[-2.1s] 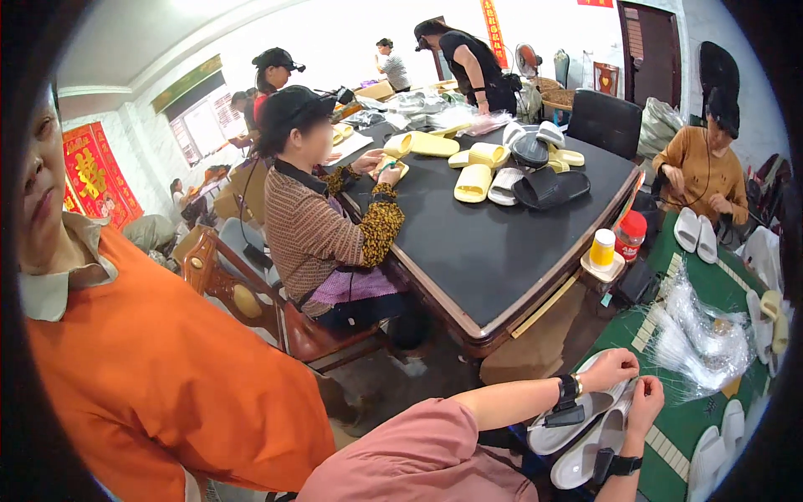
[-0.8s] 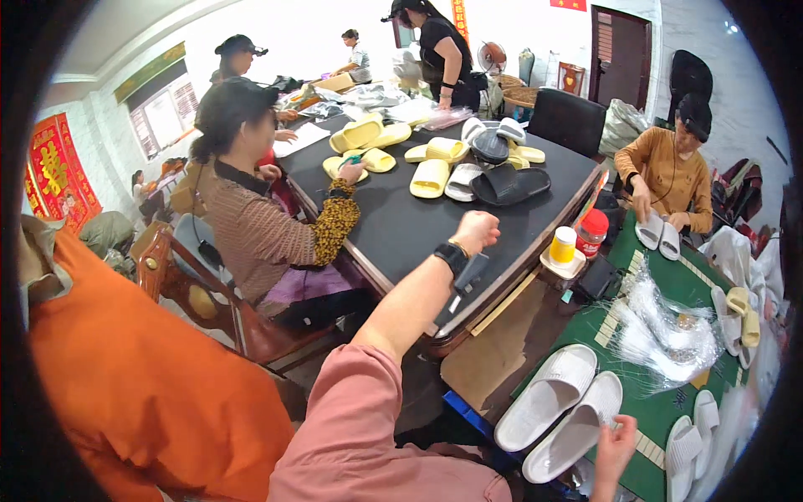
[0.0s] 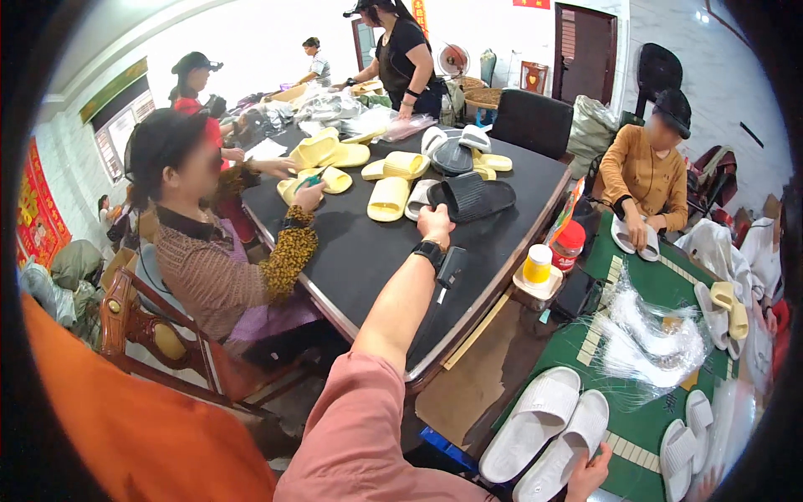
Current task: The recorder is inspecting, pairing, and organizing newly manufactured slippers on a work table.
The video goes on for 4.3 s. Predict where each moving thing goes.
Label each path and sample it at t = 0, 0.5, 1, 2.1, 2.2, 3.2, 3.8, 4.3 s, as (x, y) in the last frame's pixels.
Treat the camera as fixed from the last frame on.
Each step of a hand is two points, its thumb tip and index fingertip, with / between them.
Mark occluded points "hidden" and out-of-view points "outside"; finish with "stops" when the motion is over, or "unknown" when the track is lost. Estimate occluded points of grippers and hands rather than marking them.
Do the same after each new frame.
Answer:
light gray slipper: (532, 423) (572, 441) hidden (666, 449) stops
light gray slipper: (565, 448) (637, 457) hidden hidden hidden hidden hidden hidden
black slipper with size sticker: (473, 197) (439, 137) (594, 402) (574, 465) (575, 464) (586, 444) stops
black slipper: hidden (419, 159) (618, 431) (510, 432) (514, 431) (526, 422) (526, 439) (536, 438)
left hand: (442, 204)/(434, 205) (386, 161)/(390, 165) (524, 314)/(537, 309) (532, 368)/(527, 360) (534, 368)/(530, 360) (542, 457)/(552, 453) (525, 423)/(530, 401) (560, 448)/(563, 442)
right hand: (583, 452)/(603, 443) (663, 443)/(672, 435) unknown

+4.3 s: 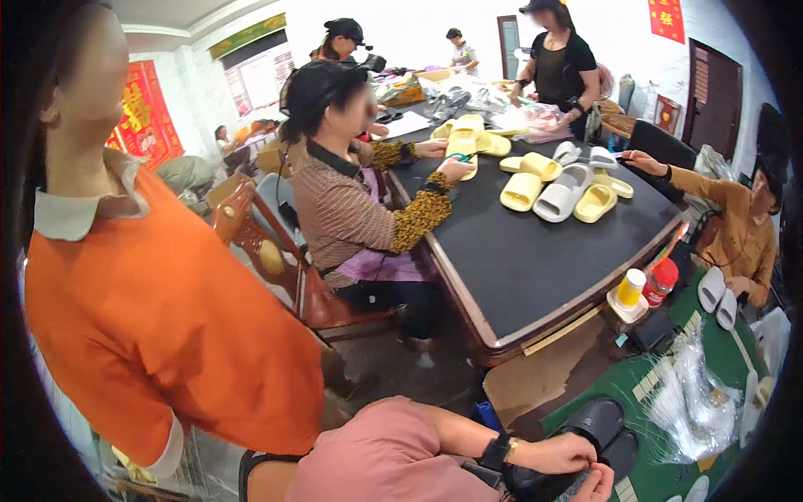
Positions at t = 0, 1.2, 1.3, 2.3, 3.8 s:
thin clear plastic tie: hidden (594, 457) (593, 460) (524, 488) (620, 427)
left hand: (583, 466)/(588, 462) (602, 446)/(596, 450) (598, 437)/(593, 441) (523, 465)/(513, 464) (604, 389)/(599, 387)
right hand: (596, 469)/(593, 464) (576, 499)/outside (581, 499)/outside (546, 497)/(550, 497) (636, 457)/(635, 463)

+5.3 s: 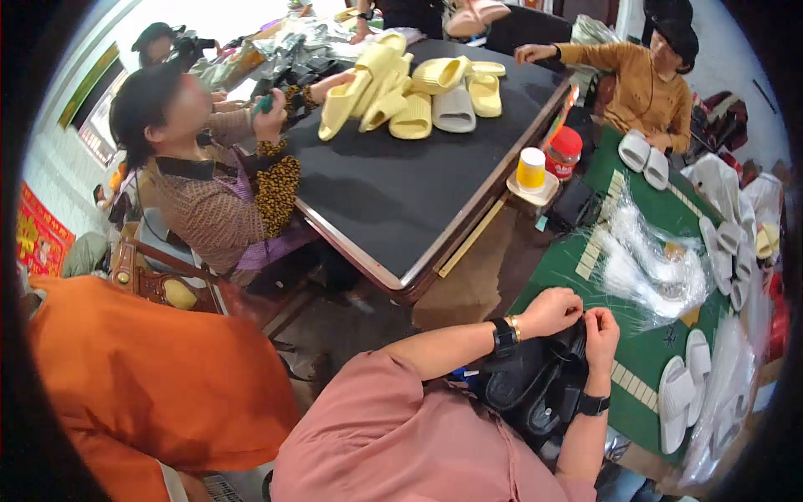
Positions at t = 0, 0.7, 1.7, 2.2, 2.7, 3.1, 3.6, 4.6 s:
black slipper with size sticker: (558, 383) (558, 383) (611, 370) hidden hidden hidden hidden hidden
black slipper: (521, 366) (521, 366) (521, 366) (620, 355) (685, 339) stops
yellow slipper with size sticker: (343, 104) (343, 104) (348, 125) (351, 130) (364, 122) (477, 318) (536, 363) (640, 350)
yellow slipper: (366, 90) (366, 90) (375, 125) (370, 127) (376, 137) hidden hidden (536, 328)
left hand: (577, 313)/(575, 312) (389, 140)/(403, 154) (318, 143)/(325, 137) (318, 147)/(334, 142) (317, 153)/(332, 141) (493, 203)/(511, 215) (572, 294)/(581, 315) (512, 289)/(518, 260)
right hand: (591, 314)/(589, 317) (702, 391)/(706, 385) (621, 377)/(639, 360) unknown

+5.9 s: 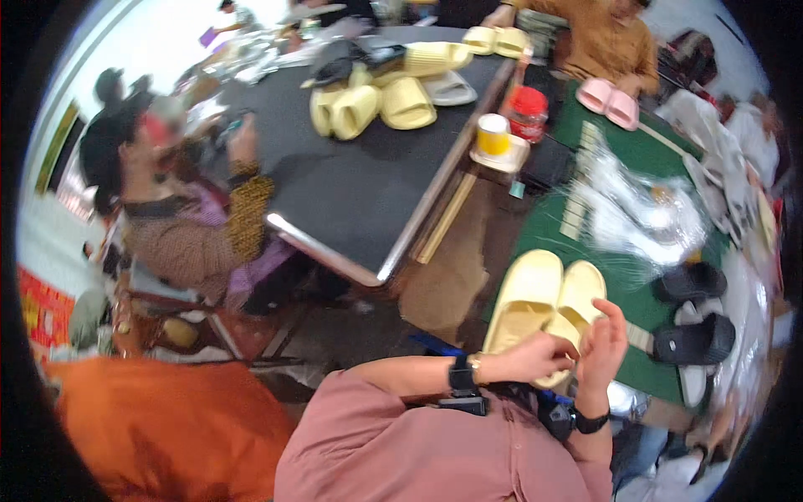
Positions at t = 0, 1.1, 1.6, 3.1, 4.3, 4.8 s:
thin clear plastic tie: hidden (539, 346) (488, 392) hidden (560, 265) (562, 267)
left hand: (569, 363)/(573, 355) (517, 314)/(518, 323) (496, 347)/(482, 356) (525, 251)/(521, 250) (546, 256)/(545, 254) (553, 267)/(552, 262)
right hand: (601, 316)/(596, 302) (558, 370)/(560, 367) (517, 400)/(523, 401) (604, 284)/(604, 277) (577, 273)/(576, 269) (573, 274)/(574, 269)

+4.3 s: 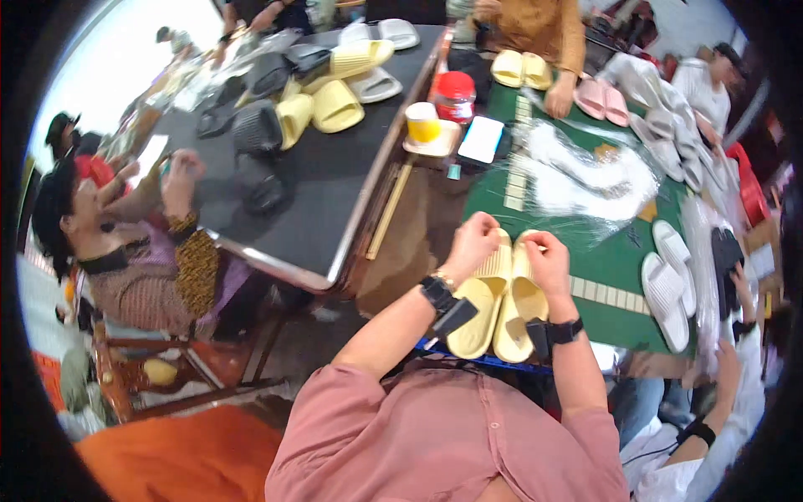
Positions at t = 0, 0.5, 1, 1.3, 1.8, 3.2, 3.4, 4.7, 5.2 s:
thin clear plastic tie: (511, 238) (513, 239) (513, 240) (513, 241) (513, 241) (532, 225) (530, 227) (515, 237) (515, 238)
left hand: (495, 232)/(494, 230) (504, 241)/(502, 237) (504, 242)/(504, 234) (506, 244)/(505, 239) (506, 244)/(505, 240) (497, 231)/(496, 231) (503, 229)/(502, 228) (508, 237)/(508, 234) (507, 237)/(505, 235)
right hand: (529, 243)/(528, 240) (525, 244)/(525, 240) (523, 246)/(522, 243) (523, 246)/(522, 243) (522, 246)/(522, 242) (573, 230)/(577, 220) (558, 229)/(561, 221) (522, 242)/(522, 233) (522, 243)/(522, 235)

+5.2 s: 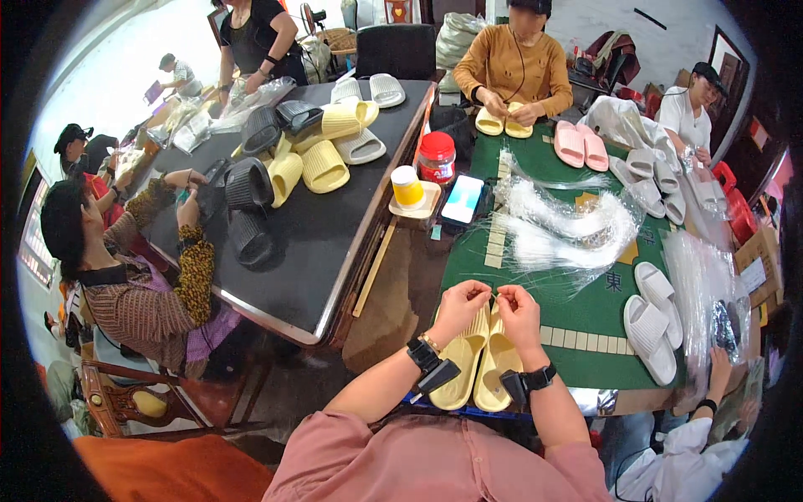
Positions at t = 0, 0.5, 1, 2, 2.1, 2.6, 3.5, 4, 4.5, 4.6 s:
yellow slipper with size sticker: (498, 361) (498, 361) (498, 361) (511, 333) (512, 333) (669, 308) (667, 280) stops
yellow slipper: (460, 356) (460, 356) (460, 356) (466, 343) (468, 344) (642, 282) (643, 257) stops
black slipper with size sticker: (248, 184) (248, 184) (248, 184) (251, 183) (248, 184) (257, 200) (511, 327) (511, 325) (495, 350) (497, 351)
black slipper: (251, 236) (251, 236) (251, 236) hidden hidden (275, 248) (450, 329) (459, 347) (449, 354) (452, 354)
left hand: (486, 294)/(485, 291) (488, 296)/(488, 291) (491, 301)/(489, 298) (253, 205)/(226, 196) (252, 204)/(228, 193) (252, 224)/(248, 226) (476, 344)/(474, 325) (450, 341)/(442, 301) (435, 347)/(430, 321) (436, 350)/(430, 323)
right hand: (501, 298)/(501, 291) (502, 299)/(501, 292) (502, 297)/(502, 289) (489, 342)/(501, 349) (490, 344)/(501, 351) (654, 302)/(650, 316) (547, 344)/(554, 329) (523, 345)/(548, 312) (528, 357)/(544, 322) (525, 359)/(543, 324)

